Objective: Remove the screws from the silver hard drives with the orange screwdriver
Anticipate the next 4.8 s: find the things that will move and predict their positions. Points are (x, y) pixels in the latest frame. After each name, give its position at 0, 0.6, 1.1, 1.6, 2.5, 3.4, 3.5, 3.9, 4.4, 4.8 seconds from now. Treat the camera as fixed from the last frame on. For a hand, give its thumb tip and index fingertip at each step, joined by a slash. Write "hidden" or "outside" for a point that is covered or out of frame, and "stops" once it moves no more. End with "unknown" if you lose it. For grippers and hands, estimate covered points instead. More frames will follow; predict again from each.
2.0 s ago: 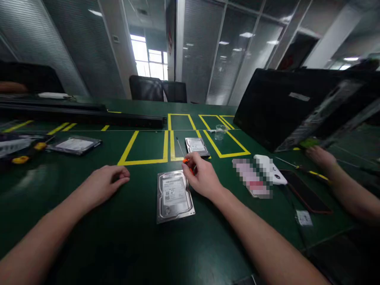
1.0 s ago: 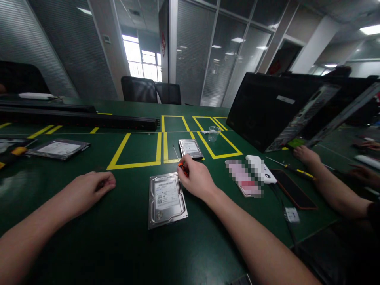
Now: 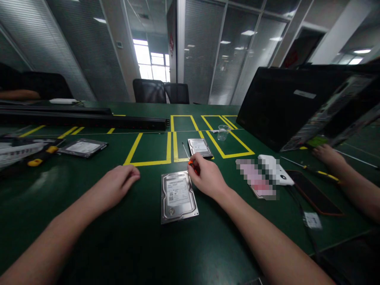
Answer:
orange screwdriver: (190, 162) (189, 161) (189, 163) (188, 163) (189, 160) (166, 146) (164, 150) (164, 152) (162, 154) (157, 154)
left hand: (138, 177)/(137, 180) (163, 172)/(162, 175) (164, 174)/(163, 176) (164, 175)/(163, 176) (162, 173)/(164, 174) (159, 178)/(165, 174) stops
right hand: (190, 167)/(190, 164) (189, 168)/(189, 166) (189, 168)/(189, 166) (189, 169)/(188, 167) (188, 165)/(187, 163) (161, 142)/(164, 134) (159, 147)/(161, 139) (160, 150)/(161, 143) (158, 152)/(157, 137) (158, 140)/(151, 137)

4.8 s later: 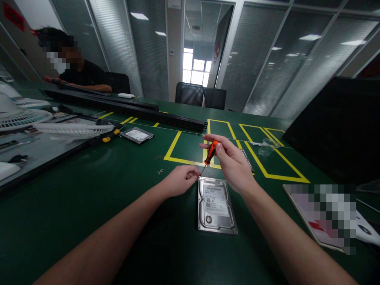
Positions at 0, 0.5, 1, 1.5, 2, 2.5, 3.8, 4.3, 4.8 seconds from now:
left hand: (198, 178)/(201, 179) (197, 177)/(201, 179) (197, 178)/(201, 178) (197, 178)/(201, 179) (197, 178)/(200, 179) (204, 186)/(201, 179) stops
right hand: (214, 143)/(205, 138) (211, 143)/(205, 142) (209, 145)/(210, 145) (211, 143)/(212, 143) (210, 143)/(213, 143) (210, 143)/(213, 142) (209, 145)/(215, 145) stops

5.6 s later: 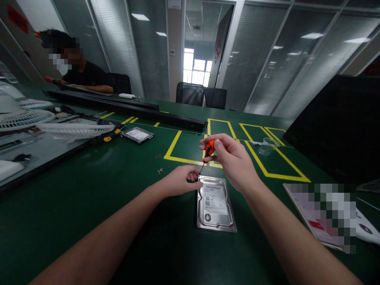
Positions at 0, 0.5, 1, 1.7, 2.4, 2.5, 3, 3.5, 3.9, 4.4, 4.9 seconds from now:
orange screwdriver: (207, 155) (207, 155) (208, 155) (209, 156) (208, 155) (208, 155) (208, 156) (208, 156) (207, 155) (215, 149) (247, 174)
left hand: (204, 186)/(201, 178) (204, 185)/(201, 178) (204, 185)/(201, 178) (204, 185)/(201, 178) (204, 185)/(201, 178) (204, 185)/(201, 178) (204, 185)/(201, 178) (204, 185)/(201, 178) (204, 185)/(201, 178) (204, 185)/(202, 178) (170, 167)/(167, 167)
right hand: (211, 139)/(207, 142) (210, 139)/(206, 141) (214, 137)/(206, 141) (208, 143)/(213, 142) (212, 138)/(204, 143) (208, 141)/(210, 145) (209, 141)/(210, 145) (209, 142)/(213, 145) (208, 144)/(208, 144) (220, 132)/(217, 135) (242, 177)/(238, 169)

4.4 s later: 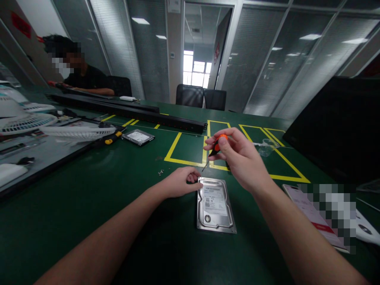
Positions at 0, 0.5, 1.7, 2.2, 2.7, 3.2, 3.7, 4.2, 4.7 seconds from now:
orange screwdriver: (214, 151) (246, 175) (235, 193) (236, 183) stops
left hand: (205, 187)/(202, 179) (171, 169)/(168, 168) (218, 180)/(219, 183) (198, 163)/(197, 166) stops
right hand: (219, 135)/(217, 138) (241, 178)/(238, 171) (227, 188)/(221, 184) (231, 183)/(225, 181) stops

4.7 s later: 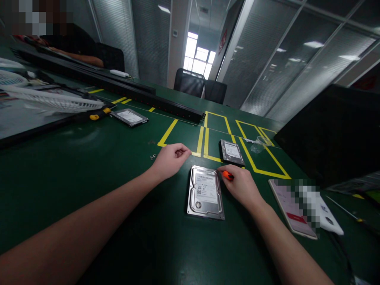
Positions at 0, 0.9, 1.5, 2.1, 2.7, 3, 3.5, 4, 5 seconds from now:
orange screwdriver: (227, 175) (237, 149) (234, 150) (228, 150) stops
left hand: (191, 152)/(191, 155) (197, 176)/(195, 160) stops
right hand: (224, 174)/(217, 171) (247, 127)/(241, 139) (240, 130)/(236, 141) (236, 127)/(230, 137) (232, 125)/(232, 136) (239, 123)/(230, 134) (240, 124)/(230, 135) (239, 123)/(230, 135) (234, 124)/(233, 137)

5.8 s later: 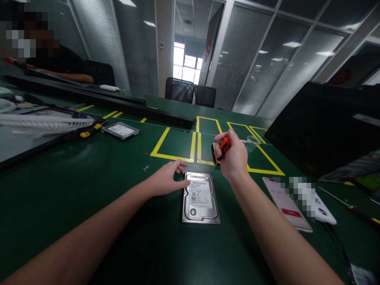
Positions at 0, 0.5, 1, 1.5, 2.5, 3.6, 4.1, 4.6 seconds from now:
right hand: (231, 124)/(219, 141) (232, 125)/(219, 142) (226, 128)/(218, 143) (225, 129)/(216, 143) (228, 127)/(219, 143) (222, 131)/(224, 142) (224, 130)/(225, 143) (225, 130)/(226, 143)

